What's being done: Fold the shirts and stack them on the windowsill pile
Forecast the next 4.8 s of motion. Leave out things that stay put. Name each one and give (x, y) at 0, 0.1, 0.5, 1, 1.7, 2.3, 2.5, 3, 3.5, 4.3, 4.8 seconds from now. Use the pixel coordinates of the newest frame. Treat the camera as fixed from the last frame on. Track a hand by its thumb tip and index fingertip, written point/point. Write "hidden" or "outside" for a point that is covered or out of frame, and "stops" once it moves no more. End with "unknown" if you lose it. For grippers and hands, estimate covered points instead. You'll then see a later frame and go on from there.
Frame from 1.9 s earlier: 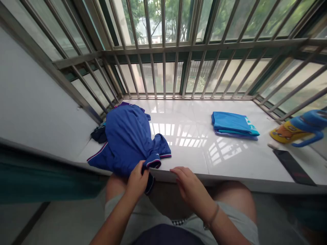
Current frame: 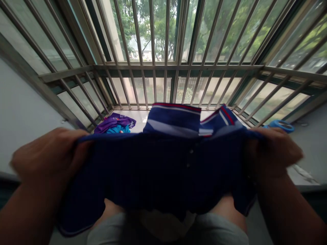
dark blue polo shirt: (161, 170) (162, 157) (159, 161) (160, 162) (159, 163) (156, 161) (152, 160) (150, 158) (159, 169) (157, 161) (160, 161)
right hand: (244, 135)/(242, 131) (215, 111)/(214, 110) (175, 144)/(174, 137) (182, 162)/(181, 153) (211, 152)/(211, 154) (202, 150)/(203, 145) (190, 163)/(180, 156) (198, 165)/(196, 161) (198, 165)/(196, 163) (196, 164)/(197, 163) (179, 165)/(177, 161)

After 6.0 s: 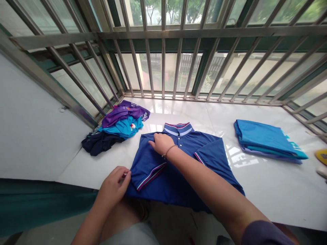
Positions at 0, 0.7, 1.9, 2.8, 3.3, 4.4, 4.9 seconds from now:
dark blue polo shirt: (174, 174) (182, 170) (179, 172) (182, 174) (185, 165) (185, 174) (185, 173)
left hand: (130, 173)/(130, 177) (137, 145)/(141, 140) (168, 133)/(164, 132) (152, 135)/(148, 135) (157, 112)/(156, 113) (151, 138)/(147, 138) (147, 138)/(141, 136)
right hand: (149, 141)/(155, 140) (142, 184)/(145, 183) (191, 131)/(192, 130) (219, 137)/(218, 138) (229, 117)/(227, 118) (231, 156)/(234, 154) (234, 159)/(237, 154)

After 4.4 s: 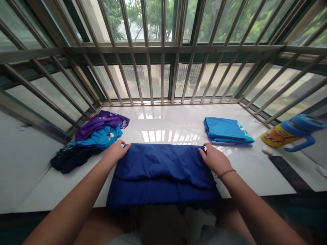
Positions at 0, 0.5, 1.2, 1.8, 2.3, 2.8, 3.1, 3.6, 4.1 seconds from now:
dark blue polo shirt: (163, 174) (163, 173) (163, 175) (163, 174) (167, 159) (168, 168) (168, 169) (170, 174) (170, 174)
left hand: (130, 145)/(126, 145) (125, 146)/(120, 145) (121, 174)/(115, 176) (133, 154)/(130, 151) (133, 124)/(131, 124) (126, 187)/(131, 182) (120, 190)/(118, 184) (119, 199)/(116, 186) (127, 183)/(126, 178)
right hand: (200, 149)/(203, 147) (203, 152)/(206, 147) (209, 169)/(209, 165) (197, 150)/(193, 146) (205, 119)/(202, 118) (218, 174)/(211, 168) (221, 178)/(220, 177) (233, 182)/(233, 182) (218, 164)/(217, 164)

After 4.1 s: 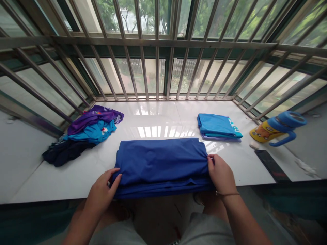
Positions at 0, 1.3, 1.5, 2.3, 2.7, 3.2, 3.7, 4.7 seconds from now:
dark blue polo shirt: (162, 166) (163, 165) (164, 165) (149, 167) (145, 167) (145, 163) (140, 167) (139, 170)
left hand: (120, 175)/(119, 170) (119, 170)/(120, 170) (119, 173)/(118, 168) (106, 159)/(109, 161) (108, 159)/(111, 159) (138, 145)/(135, 145) (130, 145)/(127, 146) (122, 145)/(122, 142)
right hand: (208, 157)/(207, 157) (202, 142)/(201, 148) (206, 143)/(208, 144) (175, 147)/(177, 143) (119, 180)/(117, 179) (120, 178)/(115, 177) (108, 214)/(113, 216) (141, 142)/(146, 143)

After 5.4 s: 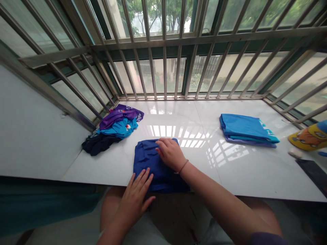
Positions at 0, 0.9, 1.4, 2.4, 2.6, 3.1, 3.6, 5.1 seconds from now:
dark blue polo shirt: (157, 167) (161, 166) (158, 167) (156, 165) (155, 166) (158, 164) (162, 165) (244, 129)
left hand: (149, 191)/(152, 175) (141, 190)/(152, 179) (144, 190)/(152, 179) stops
right hand: (156, 150)/(155, 146) (179, 139)/(184, 128) (163, 159)/(162, 158) (163, 158)/(163, 160) (165, 155)/(164, 158) (182, 164)/(178, 150) (173, 216)/(166, 203) (266, 123)/(272, 126)

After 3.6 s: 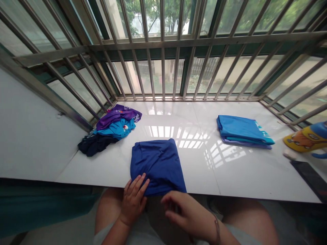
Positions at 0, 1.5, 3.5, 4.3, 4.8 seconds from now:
dark blue polo shirt: (157, 166) (241, 129) (251, 137) stops
purple shirt: (118, 115) (118, 115) outside outside (159, 233)
right hand: (169, 217)/(162, 204) (262, 125)/(268, 127) unknown

